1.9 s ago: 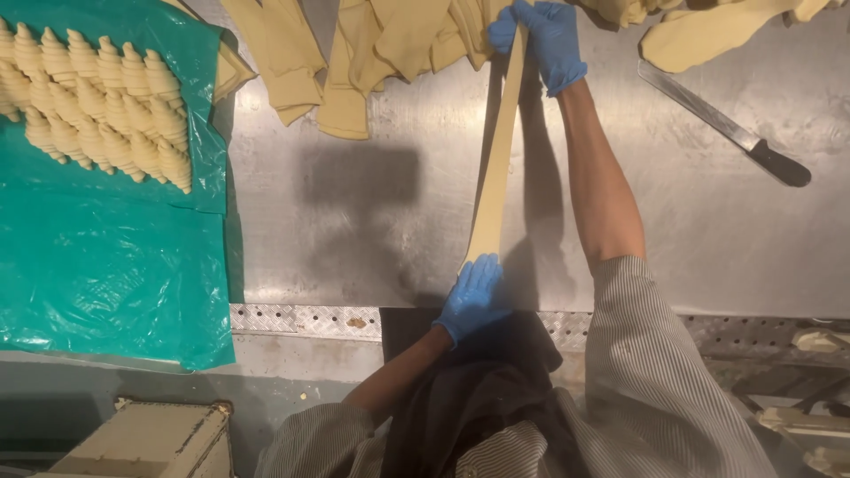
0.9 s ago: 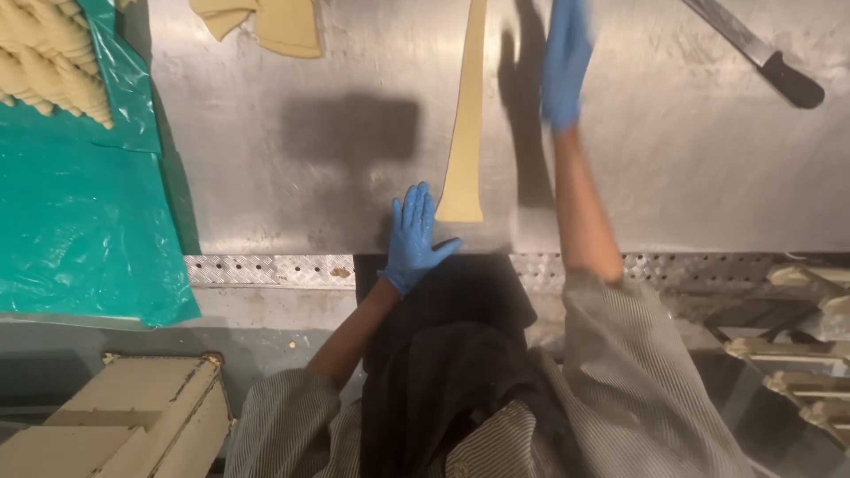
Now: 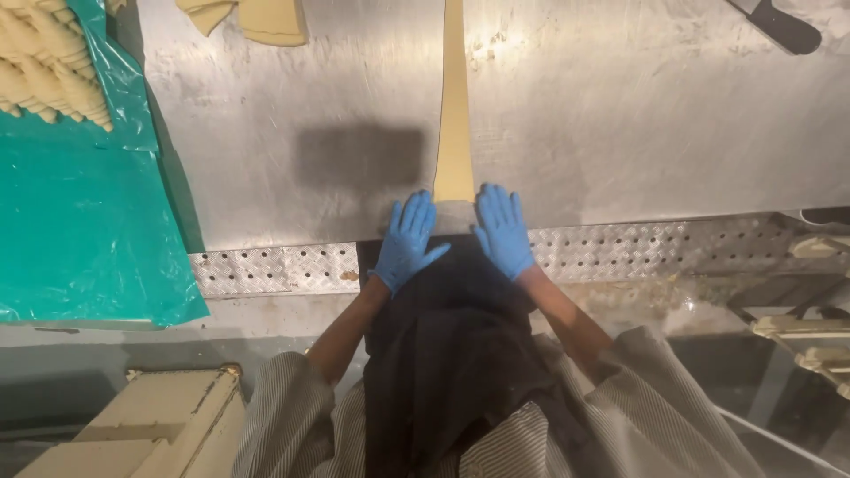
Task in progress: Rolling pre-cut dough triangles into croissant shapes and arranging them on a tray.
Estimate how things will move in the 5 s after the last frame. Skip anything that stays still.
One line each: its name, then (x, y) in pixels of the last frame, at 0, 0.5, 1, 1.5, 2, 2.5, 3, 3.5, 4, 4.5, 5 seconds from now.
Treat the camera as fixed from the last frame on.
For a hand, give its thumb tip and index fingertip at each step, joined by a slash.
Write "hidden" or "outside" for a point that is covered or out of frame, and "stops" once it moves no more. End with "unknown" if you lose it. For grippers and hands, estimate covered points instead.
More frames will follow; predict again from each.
dough triangle / croissant: (454, 113) (453, 117) (453, 124) (452, 120) (452, 116) (449, 119) (447, 110) (446, 99) (458, 95) (495, 146) (514, 158)
left hand: (448, 239)/(429, 196) (455, 243)/(450, 197) (459, 244)/(449, 191) (465, 231)/(449, 180) (443, 185)/(447, 161) (443, 174)/(445, 151) (444, 156)/(446, 133) (449, 140)/(450, 112) (459, 108)/(458, 79) (495, 172)/(499, 134) (506, 196)/(518, 152)
right hand: (472, 221)/(479, 188) (448, 234)/(454, 197) (446, 230)/(453, 191) (453, 211)/(455, 177) (457, 181)/(457, 161) (454, 171)/(458, 157) (450, 155)/(457, 142) (450, 142)/(456, 122) (454, 134)/(469, 62) (506, 175)/(523, 162) (529, 193)/(550, 182)

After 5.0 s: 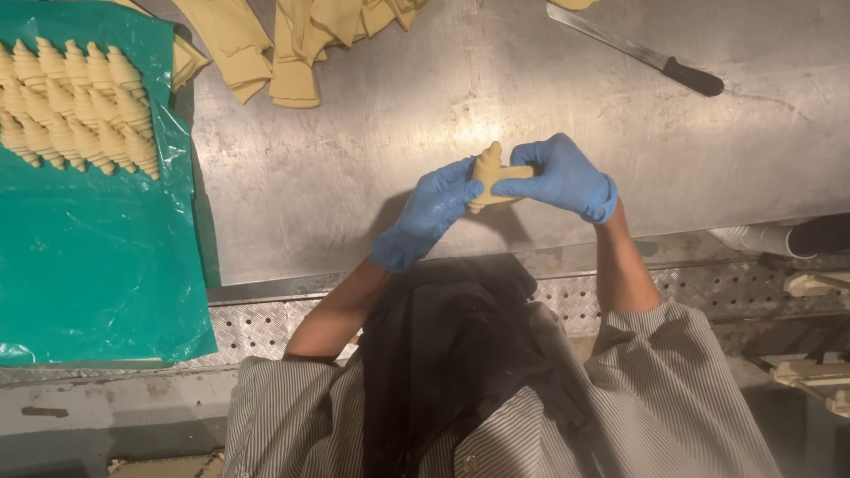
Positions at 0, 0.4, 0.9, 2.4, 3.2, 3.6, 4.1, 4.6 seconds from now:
dough triangle / croissant: (487, 175) (490, 173) (494, 182) (499, 180) (501, 181) (506, 180) (501, 179) (484, 182)
left hand: (478, 189)/(486, 162) (485, 189)/(497, 167) (485, 192)/(500, 170) (485, 189)/(507, 175) (492, 194)/(510, 168) (488, 190)/(510, 169) (495, 192)/(513, 170) (478, 191)/(500, 167)
right hand: (497, 190)/(516, 186) (499, 192)/(521, 189) (506, 189)/(525, 188) (516, 191)/(527, 185) (522, 191)/(533, 187) (524, 191)/(536, 188) (521, 190)/(530, 184) (512, 184)/(516, 176)

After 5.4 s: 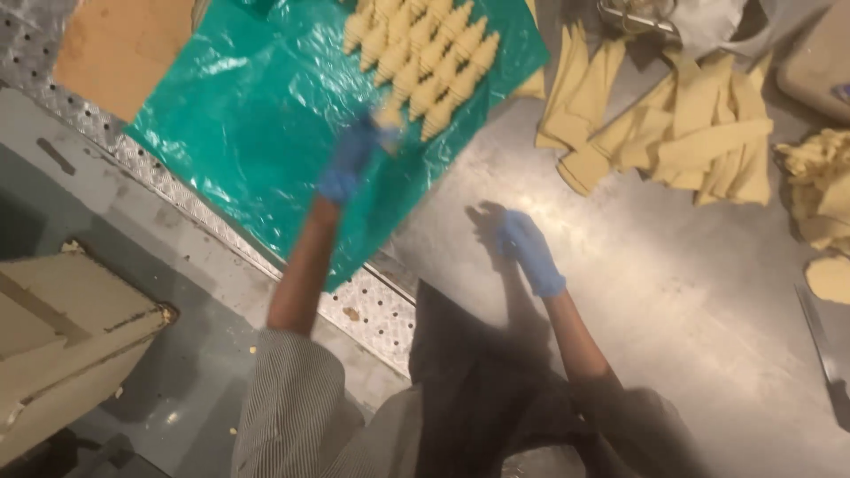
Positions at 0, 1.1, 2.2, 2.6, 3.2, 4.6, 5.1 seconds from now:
dough triangle / croissant: (389, 119) (315, 6) (325, 42) stops
dough triangle / croissant: (711, 143) (711, 143) (656, 329) (572, 356) (564, 358) (604, 314) (595, 302)
left hand: (397, 131)/(386, 123) (319, 14)/outside (569, 333)/(575, 321) (545, 375)/(550, 356) (503, 382)/(506, 377) (544, 399)/(563, 379) (557, 395)/(570, 373)
right hand: (507, 222)/(499, 211) (641, 233)/(646, 244) (624, 356)/(632, 343) (587, 388)/(578, 373) (565, 348)/(553, 341) (679, 246)/(666, 245) unknown

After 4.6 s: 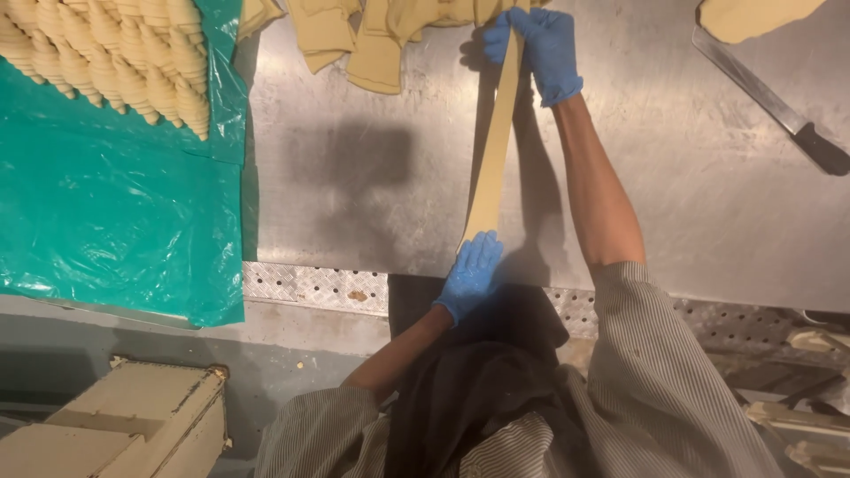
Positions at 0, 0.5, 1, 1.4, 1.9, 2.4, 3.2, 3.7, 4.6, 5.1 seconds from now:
dough triangle / croissant: (495, 149) (495, 139) (479, 161) (479, 161) (474, 183) (474, 186) (476, 182) (475, 183) (472, 181) (472, 167)
left hand: (491, 270)/(497, 241) (500, 260)/(498, 231) (484, 274)/(461, 226) (476, 277)/(454, 231) (463, 294)/(465, 258) (462, 291)/(468, 250) (479, 280)/(468, 230) (482, 287)/(470, 235) (466, 224)/(468, 201) (469, 218)/(474, 192)

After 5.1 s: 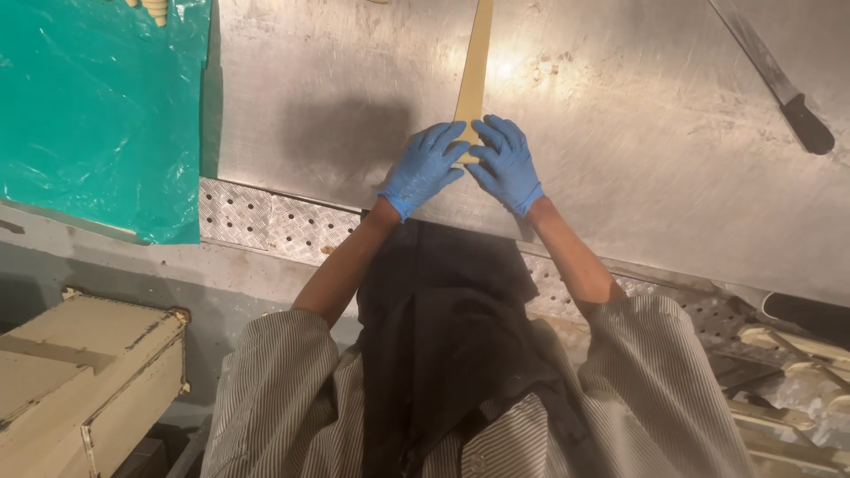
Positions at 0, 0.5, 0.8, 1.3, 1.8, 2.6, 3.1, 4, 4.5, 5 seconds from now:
dough triangle / croissant: (469, 117) (471, 122) (508, 145) (589, 207) (629, 241) (630, 249) (632, 255) (629, 250) (631, 243) (620, 238)
left hand: (460, 171)/(467, 143) (471, 151)/(484, 117) (505, 152)/(510, 121) (594, 235)/(603, 195) (630, 279)/(647, 242) (646, 278)/(657, 236) (655, 295)/(665, 245) (644, 281)/(665, 237) (645, 275)/(669, 238) (639, 276)/(658, 236)
right hand: (467, 168)/(471, 150) (480, 155)/(495, 115) (512, 178)/(532, 115) (609, 252)/(617, 238) (646, 294)/(660, 279) (664, 291)/(681, 294) (662, 294)/(677, 295) (659, 283)/(671, 285) (663, 275)/(677, 279) (656, 271)/(666, 272)

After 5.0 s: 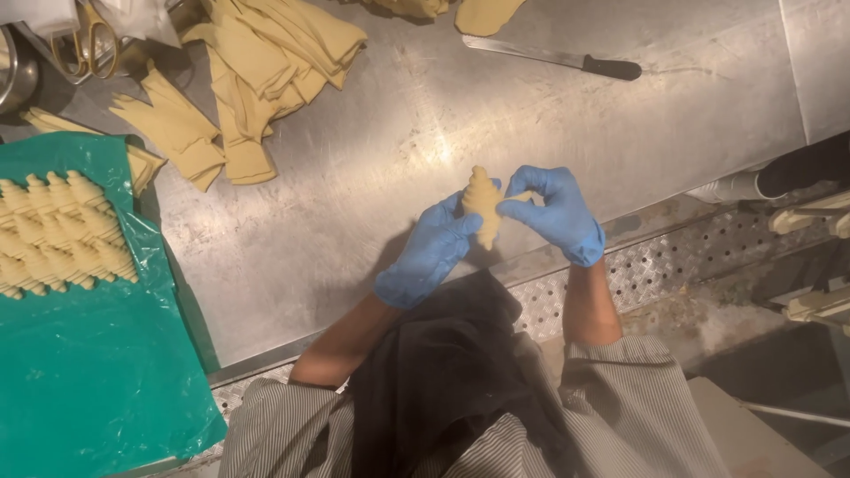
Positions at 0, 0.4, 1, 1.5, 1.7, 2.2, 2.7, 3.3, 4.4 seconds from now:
dough triangle / croissant: (481, 206) (475, 203) (471, 192) (461, 185) (385, 204) (193, 304) outside outside outside
left hand: (478, 217)/(491, 188) (472, 210)/(485, 181) (477, 205)/(483, 164) (455, 202)/(466, 157) (385, 213)/(404, 188) (210, 301)/(219, 282) (22, 327)/outside outside (330, 214)/(301, 188)
right hand: (501, 209)/(509, 206) (500, 201)/(506, 201) (502, 185)/(502, 186) (487, 172)/(489, 165) (397, 194)/(376, 161) (245, 254)/(235, 264) (316, 229)/(304, 235) (372, 232)/(367, 241) (251, 105)/(213, 80)

